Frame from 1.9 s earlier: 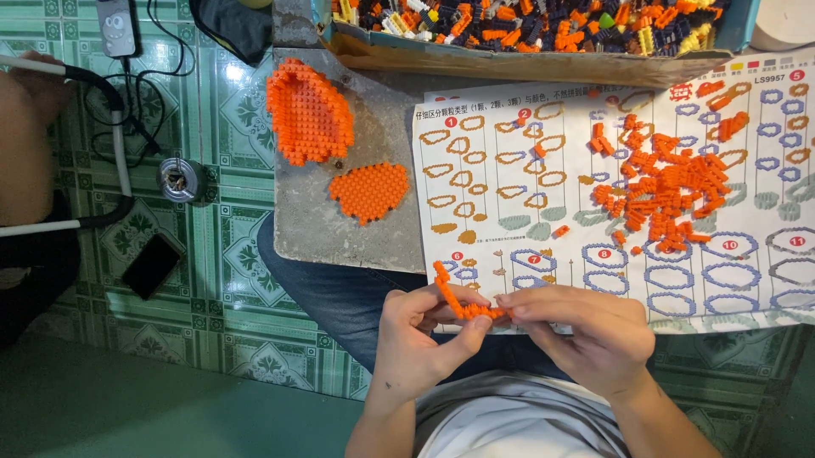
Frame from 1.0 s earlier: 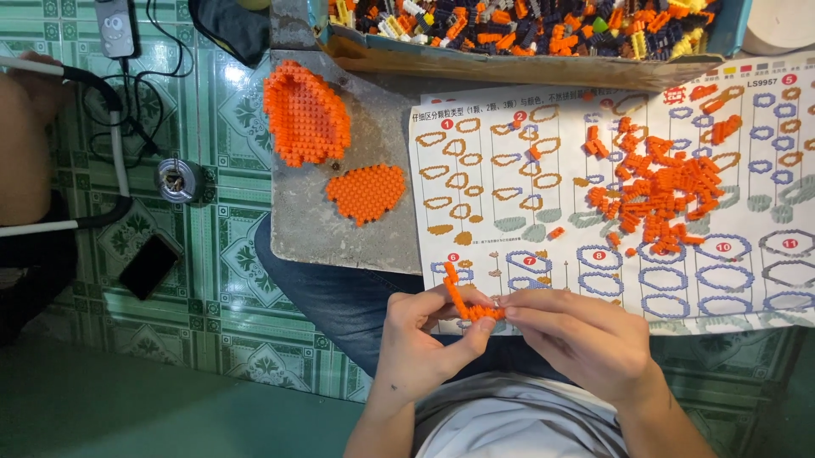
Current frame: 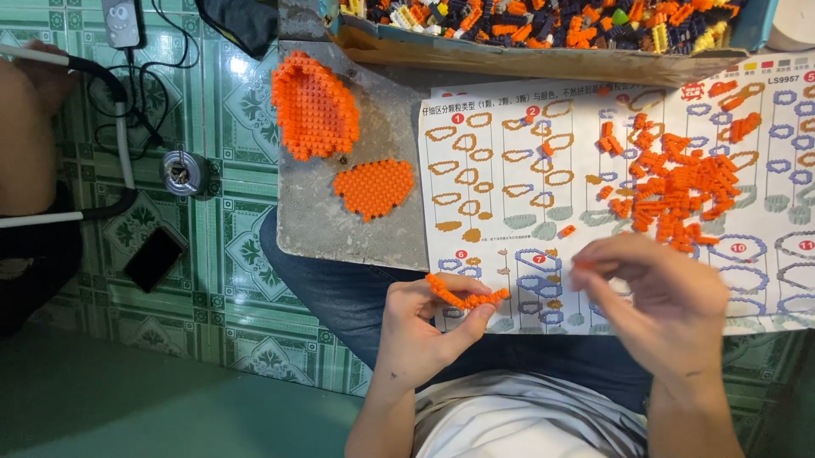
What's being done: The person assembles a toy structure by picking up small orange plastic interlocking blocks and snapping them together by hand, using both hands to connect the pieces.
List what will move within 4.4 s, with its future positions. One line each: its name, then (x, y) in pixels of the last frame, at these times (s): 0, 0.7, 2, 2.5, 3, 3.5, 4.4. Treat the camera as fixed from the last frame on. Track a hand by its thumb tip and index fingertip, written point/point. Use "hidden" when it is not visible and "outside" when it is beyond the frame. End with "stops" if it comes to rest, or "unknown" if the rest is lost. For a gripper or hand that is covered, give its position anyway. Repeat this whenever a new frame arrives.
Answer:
small orange block: (581, 266) (524, 293) (521, 289) (519, 289) (520, 289) (520, 306) (500, 295)
left hand: (485, 313)/(482, 294) (493, 323)/(499, 297) (495, 312)/(499, 290) (494, 317)/(499, 290) (491, 310)/(493, 291) (490, 321)/(493, 306) (479, 311)/(475, 289)
right hand: (581, 278)/(599, 250) (517, 313)/(522, 290) (524, 300)/(520, 281) (519, 303)/(517, 285) (515, 310)/(518, 284) (512, 322)/(520, 301) (664, 248)/(666, 225)

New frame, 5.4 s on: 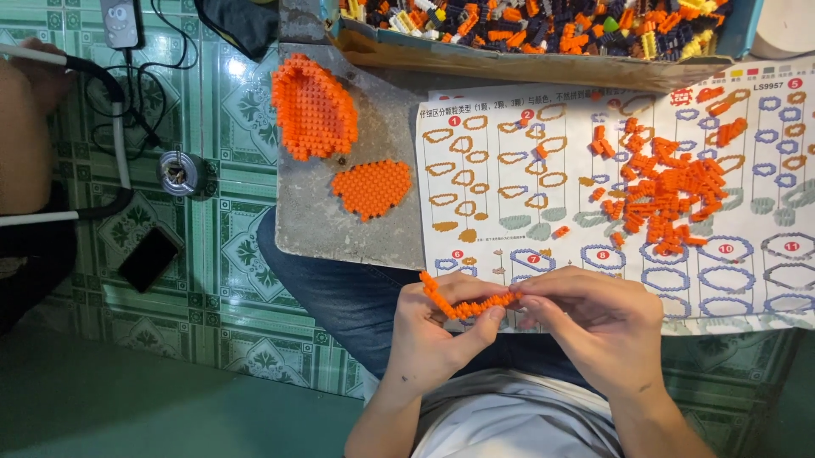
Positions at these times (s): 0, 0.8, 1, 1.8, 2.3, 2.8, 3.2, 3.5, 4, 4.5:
left hand: (495, 318)/(500, 296) (505, 318)/(507, 293) (502, 319)/(506, 297) (477, 331)/(475, 298) (455, 317)/(465, 296) (453, 322)/(460, 311) (448, 316)/(461, 305) (454, 316)/(470, 311) (452, 313)/(470, 305) (473, 327)/(482, 294)
right hand: (530, 308)/(528, 291) (530, 307)/(534, 291) (530, 307)/(534, 295) (538, 296)/(542, 284) (535, 290)/(528, 280) (534, 290)/(529, 282) (535, 299)/(529, 283) (529, 300)/(524, 280) (528, 299)/(524, 279) (522, 303)/(520, 286)

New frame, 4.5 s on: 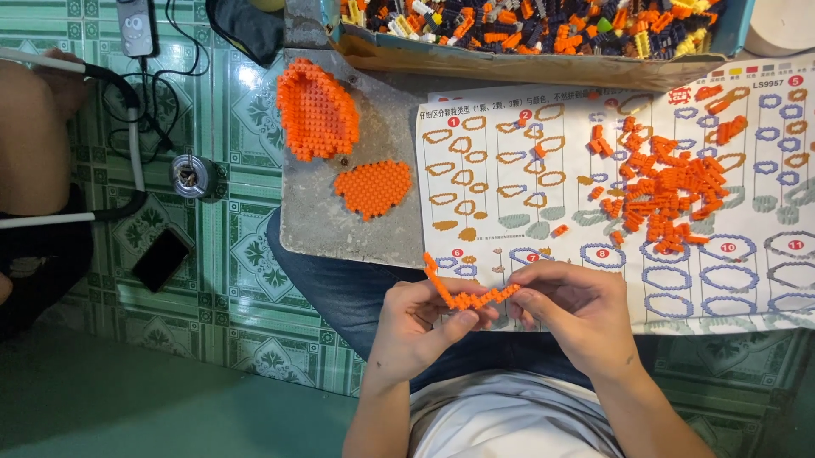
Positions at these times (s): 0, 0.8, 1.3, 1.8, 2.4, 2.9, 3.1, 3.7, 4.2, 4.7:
curved strip of orange blocks: (462, 302) (452, 305) (451, 309) (449, 308) (441, 299) (443, 299) (443, 302) (449, 303) stops
small orange block: (513, 289) (501, 298) (502, 297) (500, 298) hidden hidden hidden hidden hidden hidden
small orange block: (559, 230) (559, 230) (559, 230) (559, 230) (561, 231) (535, 259) (519, 284) (503, 283) stops
left hand: (471, 323)/(479, 291) (482, 320)/(475, 295) (489, 319)/(487, 294) (489, 322)/(486, 297) (479, 311)/(476, 288) (481, 310)/(479, 288) (482, 313)/(480, 289) stops
right hand: (520, 300)/(517, 283) (510, 307)/(508, 291) (512, 309)/(508, 292) (532, 304)/(530, 290) (587, 247)/(582, 224) (550, 282)/(541, 260) (534, 295)/(529, 277) (520, 297)/(513, 278) (512, 298)/(512, 282) (510, 299)/(513, 282)

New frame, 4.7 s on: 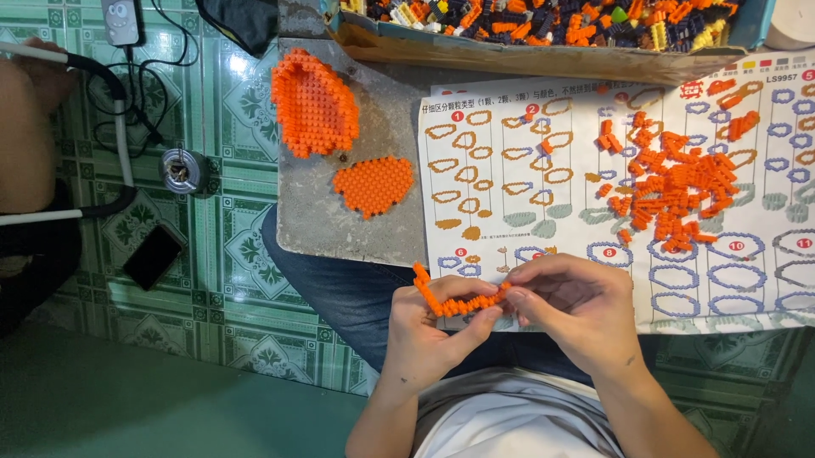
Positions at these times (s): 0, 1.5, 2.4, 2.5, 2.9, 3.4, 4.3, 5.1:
small orange block: (605, 190) (605, 190) (605, 190) (605, 190) (605, 199) (540, 259) (517, 278) (520, 279)
right hand: (515, 301)/(518, 283) (523, 302)/(522, 281) (638, 217)/(644, 193) (641, 211)/(646, 190) (605, 209)/(607, 192) (554, 285)/(547, 261) (532, 292)/(523, 269) (530, 293)/(523, 271)

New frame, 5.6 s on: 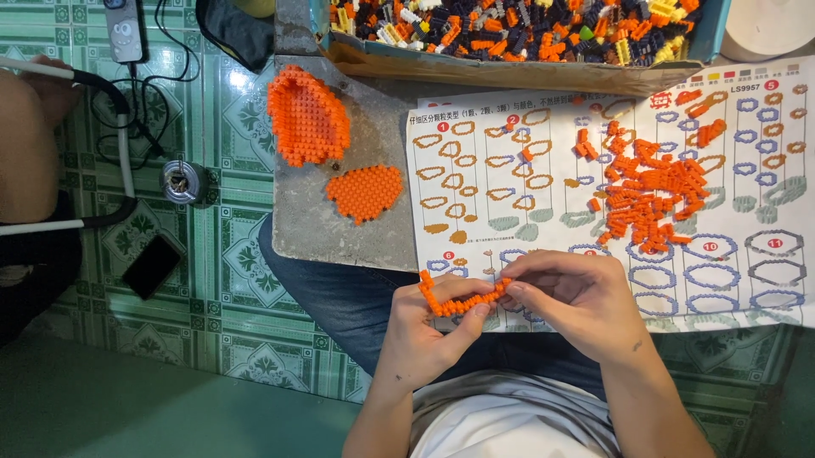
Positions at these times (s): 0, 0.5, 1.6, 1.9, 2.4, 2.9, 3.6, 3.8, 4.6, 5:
curved strip of orange blocks: (453, 307) (456, 308) (456, 306) (451, 305) (465, 329) (473, 343) (462, 328) (458, 327) (450, 323) (449, 323)
small orange block: (506, 282) (507, 285) (505, 291) (501, 289) (512, 287) (506, 289) (500, 280) (494, 276) (489, 273) (487, 273)
left hand: (482, 314)/(488, 290) (484, 315)/(491, 291) (481, 317)/(488, 299) (476, 314)/(483, 294) (489, 348)/(496, 308) (494, 356)/(497, 313) (488, 339)/(485, 302) (487, 336)/(480, 301) (486, 325)/(475, 298) (486, 330)/(475, 297)

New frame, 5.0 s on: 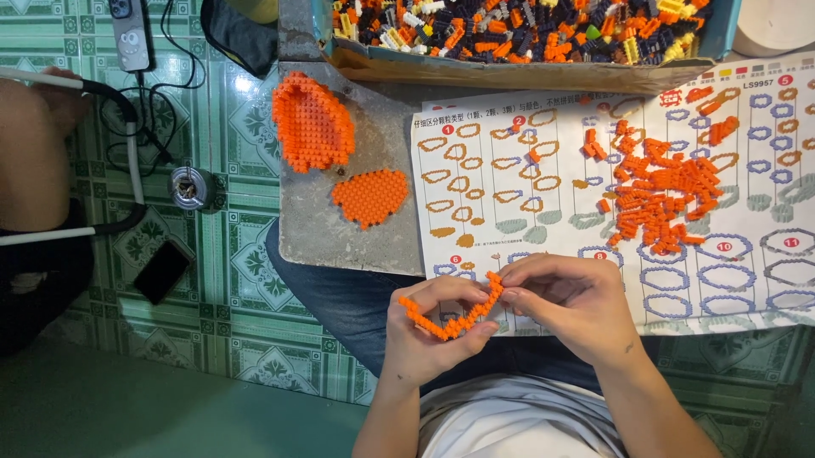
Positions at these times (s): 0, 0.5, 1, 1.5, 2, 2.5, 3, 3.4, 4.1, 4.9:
small orange block: (604, 206) (604, 206) (601, 207) (556, 235) (508, 278) (501, 278) (499, 280) (501, 282) stops
left hand: (492, 334)/(479, 301) (488, 324)/(482, 293) (486, 320)/(480, 294) (485, 322)/(478, 294) (476, 321)/(474, 300) (477, 321)/(476, 299) (479, 322)/(479, 298) stops
right hand: (510, 301)/(510, 285) (521, 294)/(517, 280) (607, 221)/(615, 197) (567, 251)/(562, 223) (520, 291)/(515, 266) (514, 291)/(508, 269) (515, 293)/(507, 273) (514, 292)/(506, 275) (514, 292)/(506, 274) (513, 301)/(511, 284)

